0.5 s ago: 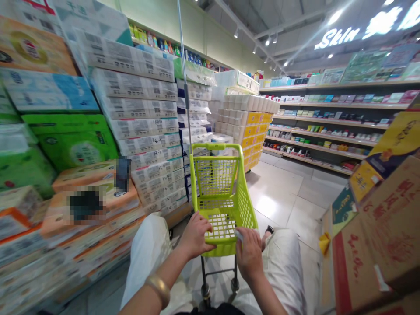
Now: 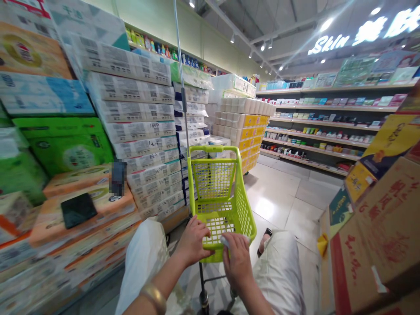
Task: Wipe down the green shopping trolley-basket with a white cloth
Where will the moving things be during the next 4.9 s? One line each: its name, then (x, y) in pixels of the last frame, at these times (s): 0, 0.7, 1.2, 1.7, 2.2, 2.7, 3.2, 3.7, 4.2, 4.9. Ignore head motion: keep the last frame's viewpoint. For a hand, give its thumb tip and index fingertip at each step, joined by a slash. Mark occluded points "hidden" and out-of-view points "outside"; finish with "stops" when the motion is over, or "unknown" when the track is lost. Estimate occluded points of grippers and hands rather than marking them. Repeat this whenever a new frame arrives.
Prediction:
white cloth: (224, 241) (235, 240) (229, 242) (218, 242) (209, 242) (209, 244) (232, 240) (240, 239) (229, 240) (234, 225)
left hand: (212, 253)/(209, 240) (212, 254)/(210, 242) (213, 253)/(210, 241) (211, 252)/(209, 242) (207, 248)/(207, 243) (209, 248)/(209, 243) (213, 255)/(209, 243) (213, 256)/(209, 243) (212, 252)/(209, 241) (210, 237)/(206, 228)
right hand: (228, 248)/(222, 236) (236, 246)/(231, 233) (231, 247)/(226, 235) (221, 249)/(215, 239) (211, 249)/(204, 238) (214, 249)/(208, 239) (233, 245)/(229, 235) (241, 244)/(237, 234) (231, 245)/(226, 234) (236, 229)/(231, 221)

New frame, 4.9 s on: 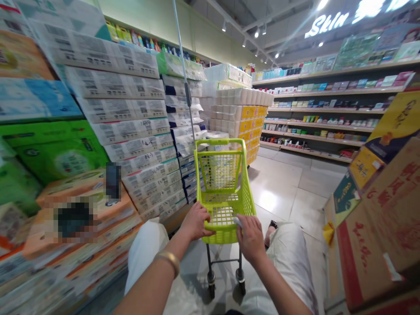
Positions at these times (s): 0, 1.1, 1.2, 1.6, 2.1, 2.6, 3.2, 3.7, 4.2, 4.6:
white cloth: (237, 221) (210, 223) (228, 222) (217, 224) (236, 220) (239, 220) (235, 220) (218, 220) (233, 227) (216, 235)
left hand: (214, 235)/(209, 226) (210, 231)/(208, 223) (212, 232)/(207, 223) (213, 232)/(209, 224) (212, 232)/(207, 223) (212, 232)/(208, 222) (212, 232)/(208, 223) (214, 233)/(221, 216) (216, 235)/(215, 231) (203, 227)/(200, 231)
right hand: (239, 225)/(234, 217) (215, 228)/(210, 221) (231, 226)/(225, 219) (219, 227)/(215, 220) (238, 223)/(235, 217) (240, 222)/(237, 218) (236, 224)/(233, 219) (217, 230)/(214, 224) (234, 230)/(231, 226) (219, 240)/(215, 232)

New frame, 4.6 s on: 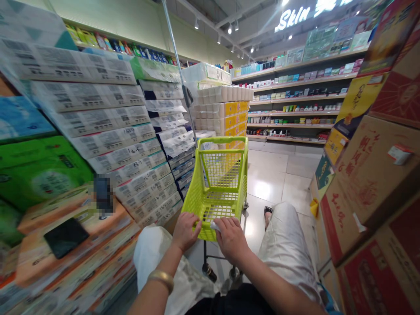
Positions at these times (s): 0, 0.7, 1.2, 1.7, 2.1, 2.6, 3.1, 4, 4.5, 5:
white cloth: (215, 226) (222, 214) (221, 215) (210, 236) (213, 237) (220, 220) (221, 215) (213, 229) (211, 236) (209, 238)
left hand: (201, 221)/(200, 226) (223, 238)/(222, 228) (218, 239)/(213, 242) (213, 247)/(209, 249) (215, 248)/(212, 248) (215, 245)/(211, 247) stops
right hand: (218, 230)/(213, 223) (224, 217)/(218, 212) (223, 219)/(219, 214) (209, 242)/(209, 238) (208, 239)/(211, 237) (216, 221)/(217, 224) (218, 215)/(219, 219) (210, 230)/(214, 231) (206, 236)/(210, 237) (206, 239)/(208, 240)

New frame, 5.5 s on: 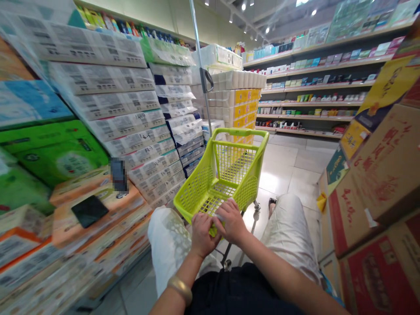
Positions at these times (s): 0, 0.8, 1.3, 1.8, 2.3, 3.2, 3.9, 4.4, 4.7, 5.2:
green shopping trolley-basket: (224, 181) (224, 182) (224, 182) (225, 181) (225, 181) (224, 181) (232, 182) (236, 185) stops
white cloth: (217, 217) (220, 213) (215, 218) (218, 217) (224, 206) (215, 208) (204, 210) (226, 196) (222, 198) (218, 200)
left hand: (219, 226)/(215, 228) (219, 224)/(215, 227) (219, 225)/(215, 227) (220, 224)/(217, 225) (220, 223)/(217, 225) (210, 222)/(205, 225) (197, 223)/(194, 223) (193, 218)/(193, 203) (210, 214)/(211, 201) (211, 215)/(211, 203)
right hand: (215, 216)/(216, 218) (216, 215)/(219, 214) (213, 222)/(214, 220) (215, 219)/(215, 218) (220, 209)/(220, 208) (212, 209)/(213, 209) (202, 213)/(205, 210) (225, 196)/(225, 197) (222, 198)/(223, 198) (218, 201)/(218, 200)

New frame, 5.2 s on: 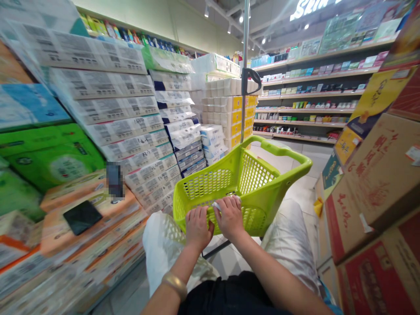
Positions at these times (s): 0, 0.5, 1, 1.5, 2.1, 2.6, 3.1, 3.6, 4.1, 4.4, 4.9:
white cloth: (216, 206) (220, 207) (233, 200) (229, 206) (217, 213) (217, 211) (236, 198) (232, 202) (228, 206) (218, 212) (217, 212)
left hand: (208, 221)/(209, 209) (211, 222)/(211, 211) (210, 224)/(211, 211) (210, 227)/(211, 212) (212, 228)/(212, 214) stops
right hand: (216, 206)/(215, 206) (219, 207)/(219, 207) (232, 202)/(231, 200) (230, 206)/(229, 204) (217, 214)/(217, 212) (217, 212)/(217, 212) (234, 200)/(234, 200) (231, 204)/(231, 204) (227, 207)/(227, 206) (219, 212)/(219, 211) (218, 212)/(218, 211)

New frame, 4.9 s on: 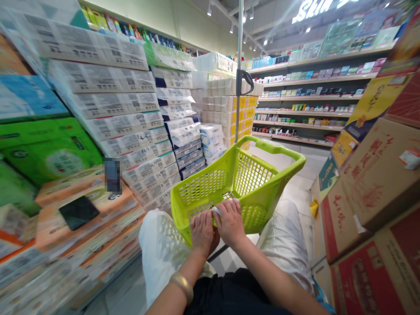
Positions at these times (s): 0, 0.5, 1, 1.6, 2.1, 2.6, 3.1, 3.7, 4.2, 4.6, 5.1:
white cloth: (215, 210) (214, 211) (216, 210) (216, 210) (220, 206) (223, 204) (223, 204) (249, 189) (248, 187) (228, 201) (257, 184)
left hand: (211, 225)/(212, 211) (211, 224)/(212, 211) (211, 225)/(211, 211) (211, 227)/(211, 211) (211, 226)/(211, 211) (211, 226)/(211, 211) (210, 226)/(211, 210) (206, 222)/(208, 207) (221, 216)/(224, 201) stops
right hand: (216, 210)/(216, 209) (215, 211)/(215, 210) (216, 211)/(215, 210) (217, 212)/(215, 210) (220, 207)/(220, 206) (222, 206)/(222, 205) (223, 206)/(222, 205) (245, 188)/(245, 189) (246, 188)/(246, 188) (226, 203)/(224, 202) (256, 183)/(255, 182)

